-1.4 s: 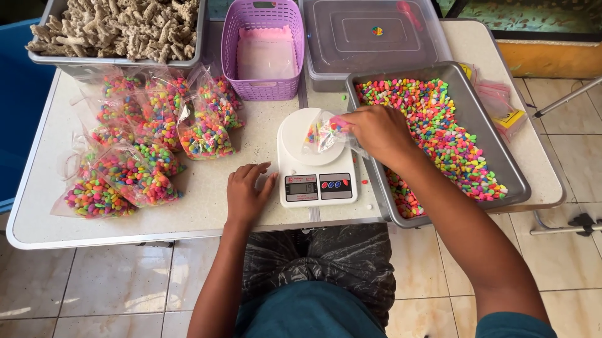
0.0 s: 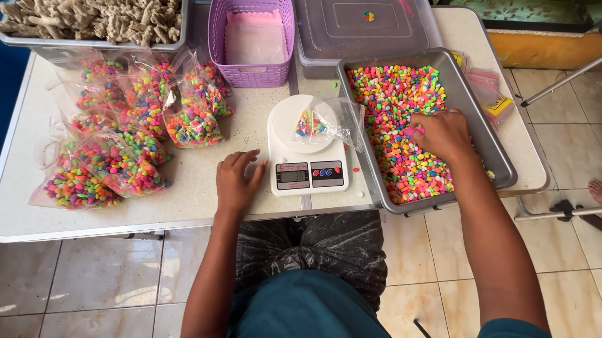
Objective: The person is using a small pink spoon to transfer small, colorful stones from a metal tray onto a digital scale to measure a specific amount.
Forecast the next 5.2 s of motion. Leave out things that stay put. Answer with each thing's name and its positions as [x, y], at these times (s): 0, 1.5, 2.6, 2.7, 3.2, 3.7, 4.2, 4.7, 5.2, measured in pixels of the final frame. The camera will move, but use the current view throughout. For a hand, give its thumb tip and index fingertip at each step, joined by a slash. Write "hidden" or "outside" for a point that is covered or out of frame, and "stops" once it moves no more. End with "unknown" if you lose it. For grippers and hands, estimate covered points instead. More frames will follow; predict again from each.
small pink spoon: [413, 131] [399, 130] [333, 115] [330, 114] [400, 93] [411, 126] [397, 140] [391, 145] [394, 131]
right hand: [415, 132]/[412, 130] [407, 131]/[397, 126] [344, 114]/[335, 108] [346, 109]/[336, 114] [416, 88]/[408, 75] [417, 126]/[412, 119] [407, 142]/[396, 141] [398, 148]/[387, 143] [406, 135]/[394, 124]

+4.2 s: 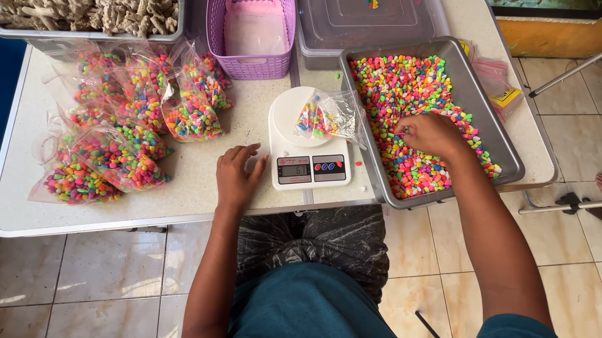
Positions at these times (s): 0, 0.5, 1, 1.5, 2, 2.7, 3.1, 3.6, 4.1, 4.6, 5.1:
small pink spoon: [401, 133] [395, 139] [398, 124] [377, 110] [378, 113] [377, 113] [378, 114] [361, 122] [350, 117] [336, 107] [338, 101]
left hand: [265, 154]/[259, 145] [266, 154]/[259, 145] [266, 155]/[260, 146] [265, 155]/[260, 146] [318, 156]/[313, 139] [346, 146]/[343, 126] [335, 128]/[331, 130] [320, 122]/[320, 121] [321, 119]/[321, 119] [309, 114]/[307, 116] [301, 114]/[298, 115]
right hand: [411, 136]/[400, 134] [402, 142]/[391, 136] [411, 129]/[398, 118] [387, 109]/[376, 97] [390, 114]/[377, 101] [388, 114]/[376, 101] [390, 114]/[378, 101] [369, 117]/[356, 110] [360, 113]/[354, 98] [354, 91]/[353, 96] [345, 97]/[341, 93]

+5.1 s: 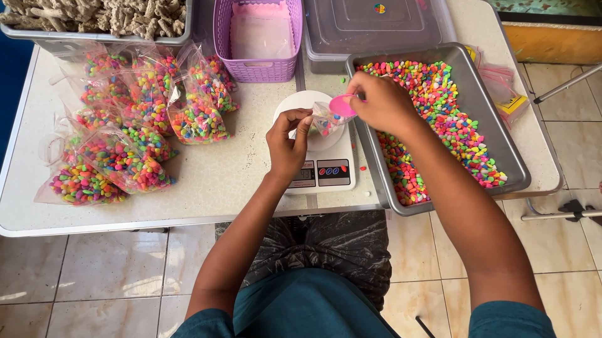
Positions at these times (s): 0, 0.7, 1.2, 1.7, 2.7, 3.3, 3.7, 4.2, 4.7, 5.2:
small pink spoon: [345, 105] [356, 96] [348, 104] [354, 87] [383, 89] [403, 116] [396, 138] [408, 147] [412, 132] [366, 124]
clear plastic bag partly filled with colorful stones: [326, 120] [326, 122] [323, 123] [315, 116] [312, 123] stops
left hand: [308, 117]/[305, 118] [301, 116]/[300, 117] [300, 115]/[298, 116] [295, 111]/[291, 108] [282, 117]/[271, 106] [251, 143]/[245, 140] [248, 145]/[244, 141] stops
right hand: [353, 101]/[348, 97] [343, 116]/[343, 85] [340, 119]/[336, 89] [345, 98]/[342, 80] [379, 81]/[373, 81] [411, 118]/[405, 119] [403, 137]/[391, 136] [409, 144]/[398, 137] [415, 127]/[400, 120] [372, 119]/[360, 110]

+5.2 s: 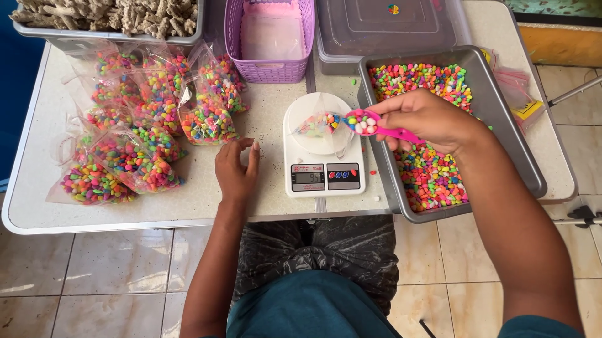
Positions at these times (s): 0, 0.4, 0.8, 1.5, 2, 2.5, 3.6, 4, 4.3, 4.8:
small pink spoon: [378, 129] [364, 125] [350, 117] [340, 114] [425, 96] [426, 129] [427, 144] [423, 137] [422, 130] [370, 159]
left hand: [254, 144]/[251, 142] [255, 145]/[253, 143] [255, 146]/[253, 144] [255, 147]/[253, 145] [255, 145]/[253, 144] [253, 146]/[252, 145] [253, 146]/[253, 147] [256, 147]/[255, 148] [260, 150]/[257, 151] [267, 153]/[260, 150]
right hand: [385, 125]/[373, 115] [368, 122]/[360, 110] [359, 122]/[349, 109] [356, 124]/[340, 110] [432, 102]/[434, 93] [429, 132]/[428, 127] [421, 154]/[416, 134] [425, 149]/[420, 127] [417, 142]/[414, 118] [367, 172]/[360, 143]

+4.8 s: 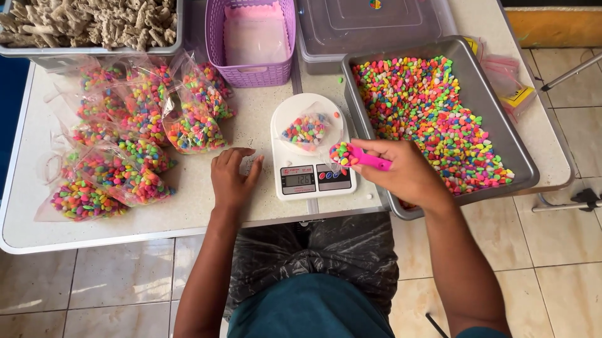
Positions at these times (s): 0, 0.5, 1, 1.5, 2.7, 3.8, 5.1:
small pink spoon: [360, 157] [342, 141] [323, 116] [390, 107] [391, 113] hidden hidden
left hand: [260, 157]/[252, 154] [260, 156]/[252, 152] [262, 158]/[255, 154] [290, 168]/[287, 162] [284, 133]/[283, 136] [271, 144]/[269, 145] [294, 114]/[291, 113]
right hand: [357, 170]/[350, 141] [346, 153]/[334, 129] [344, 127]/[326, 119] [393, 118]/[394, 101] [383, 112]/[381, 99] [336, 130]/[328, 128] [355, 106]/[339, 102]

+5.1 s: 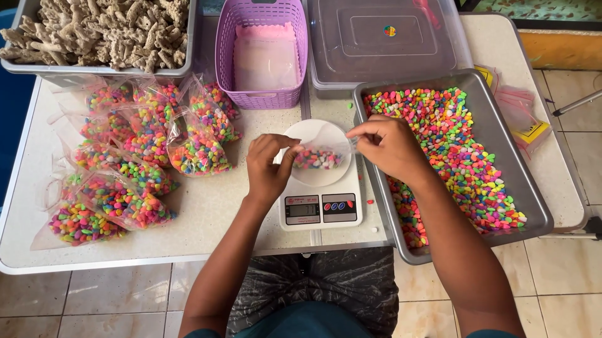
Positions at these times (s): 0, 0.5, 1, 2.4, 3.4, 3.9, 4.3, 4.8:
small pink spoon: hidden hidden [406, 151] [406, 151] [406, 151] [423, 123] [432, 94] [396, 117]
left hand: [300, 145]/[298, 144] [307, 165]/[299, 154] [301, 163]/[298, 157] [292, 167]/[306, 162] [281, 143]/[278, 142] [261, 163]/[260, 159] stops
right hand: [364, 140]/[347, 134] [344, 185]/[338, 157] [341, 186]/[346, 186] [354, 151]/[341, 142] [406, 138]/[419, 137] [422, 141]/[428, 134] [439, 103]/[438, 89] [411, 128]/[395, 120]

